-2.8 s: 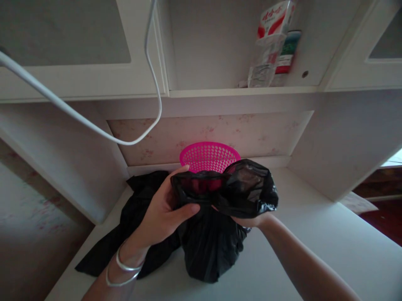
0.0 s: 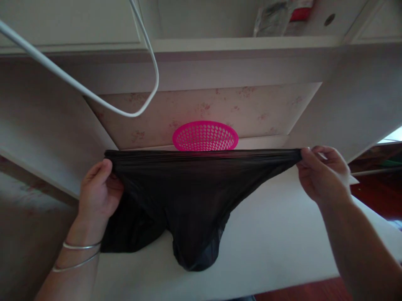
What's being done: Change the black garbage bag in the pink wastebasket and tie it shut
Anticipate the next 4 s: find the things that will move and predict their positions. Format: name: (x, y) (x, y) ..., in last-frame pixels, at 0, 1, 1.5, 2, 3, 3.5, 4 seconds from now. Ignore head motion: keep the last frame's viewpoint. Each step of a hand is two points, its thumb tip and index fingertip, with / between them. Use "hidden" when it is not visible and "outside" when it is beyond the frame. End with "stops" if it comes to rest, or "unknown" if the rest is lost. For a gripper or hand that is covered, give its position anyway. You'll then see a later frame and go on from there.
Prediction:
filled black garbage bag: (196, 202) (200, 201) (208, 210) (212, 218) (215, 214) (209, 219) (211, 222)
left hand: (113, 158)/(110, 162) (139, 166)/(142, 162) (194, 166)/(189, 175) (201, 161)/(197, 169) (203, 170)/(202, 177) (225, 196)/(227, 187) (223, 198)/(225, 193)
right hand: (300, 151)/(315, 152) (274, 162)/(264, 166) (234, 165)/(223, 177) (225, 184)/(211, 181) (236, 172)/(219, 165) (211, 182)/(202, 177) (222, 168)/(211, 157)

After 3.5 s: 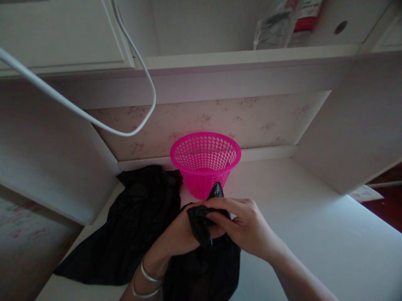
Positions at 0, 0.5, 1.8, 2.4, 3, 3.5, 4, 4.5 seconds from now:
filled black garbage bag: (204, 268) (207, 270) (199, 268) (203, 270) (214, 270) (217, 266) (217, 265) (220, 249)
left hand: (225, 231)/(228, 219) (222, 239)/(225, 229) (201, 203)/(208, 199) (217, 235)/(230, 223) (216, 242)/(232, 227) (210, 236)/(226, 223) (213, 240)/(224, 224) (207, 272)/(220, 259)
right hand: (208, 214)/(198, 206) (221, 193)/(210, 177) (206, 238)/(204, 240) (219, 220)/(208, 215) (227, 217)/(221, 212) (226, 216)/(218, 201) (222, 202)/(218, 212) (228, 185)/(226, 194)

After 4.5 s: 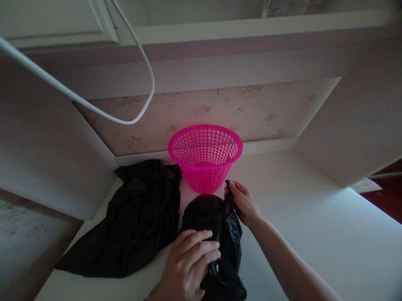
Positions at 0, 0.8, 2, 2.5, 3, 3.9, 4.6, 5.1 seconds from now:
filled black garbage bag: (220, 242) (206, 267) (215, 270) (306, 222) (305, 197) (303, 206) stops
empty black garbage bag: (132, 223) (132, 223) (132, 223) (132, 223) (132, 223) (132, 223) (144, 231) (154, 239)
left hand: (207, 268)/(221, 255) (223, 217)/(227, 218) (221, 240)/(224, 213) (199, 229)/(201, 234) (202, 236)/(203, 241) (115, 207)/(105, 211) (128, 213)/(138, 214) (163, 221)/(164, 218)
right hand: (228, 179)/(226, 189) (217, 201)/(210, 198) (223, 234)/(215, 231) (298, 184)/(292, 185) (298, 165)/(299, 172) unknown

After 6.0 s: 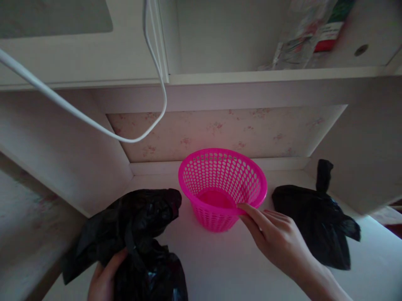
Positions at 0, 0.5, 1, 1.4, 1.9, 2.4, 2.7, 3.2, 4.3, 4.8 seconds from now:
empty black garbage bag: (133, 244) (119, 223) (182, 180) (223, 166) (210, 169) (209, 164) (209, 167) (219, 195) (225, 208) (225, 207)
pink plastic wastebasket: (221, 189) (226, 213) (228, 222) (228, 222) (228, 222) (228, 222) (228, 222) (228, 222) (228, 222) (223, 218)
left hand: (127, 245)/(133, 235) (117, 199)/(119, 188) (178, 148)/(179, 150) (217, 163)/(217, 155) (185, 158)/(184, 156) (184, 173)/(183, 156) (167, 169)/(150, 145) (169, 184)/(172, 189) (162, 190)/(161, 190) unknown
right hand: (243, 216)/(238, 205) (260, 277)/(246, 265) (229, 162)/(222, 166) (231, 166)/(228, 165) (245, 176)/(243, 185) (239, 158)/(236, 146) (255, 165)/(248, 158) (279, 193)/(250, 195) (288, 196)/(283, 195) (256, 180)/(248, 175)

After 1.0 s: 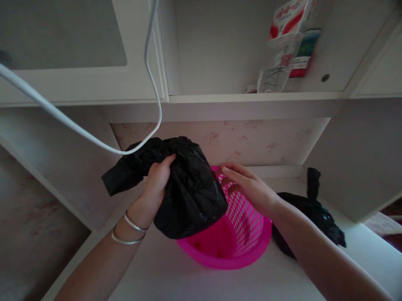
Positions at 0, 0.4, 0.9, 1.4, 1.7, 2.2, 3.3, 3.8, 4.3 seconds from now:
empty black garbage bag: (179, 184) (211, 173) (203, 177) (202, 172) (200, 175) (205, 202) (217, 212) (217, 213) (218, 218)
pink plastic wastebasket: (225, 226) (225, 226) (225, 226) (225, 226) (225, 226) (225, 226) (225, 226) (217, 222) (219, 224)
left hand: (176, 156)/(178, 158) (211, 170)/(211, 163) (182, 165)/(182, 163) (181, 179)/(181, 164) (166, 176)/(151, 153) (167, 189)/(170, 195) (160, 195)/(160, 195) unknown
right hand: (221, 169)/(215, 173) (224, 173)/(222, 172) (238, 182)/(236, 191) (232, 166)/(230, 155) (246, 172)/(240, 166) (268, 198)/(242, 200) (277, 201)/(273, 200) (248, 186)/(241, 182) (255, 192)/(253, 192)

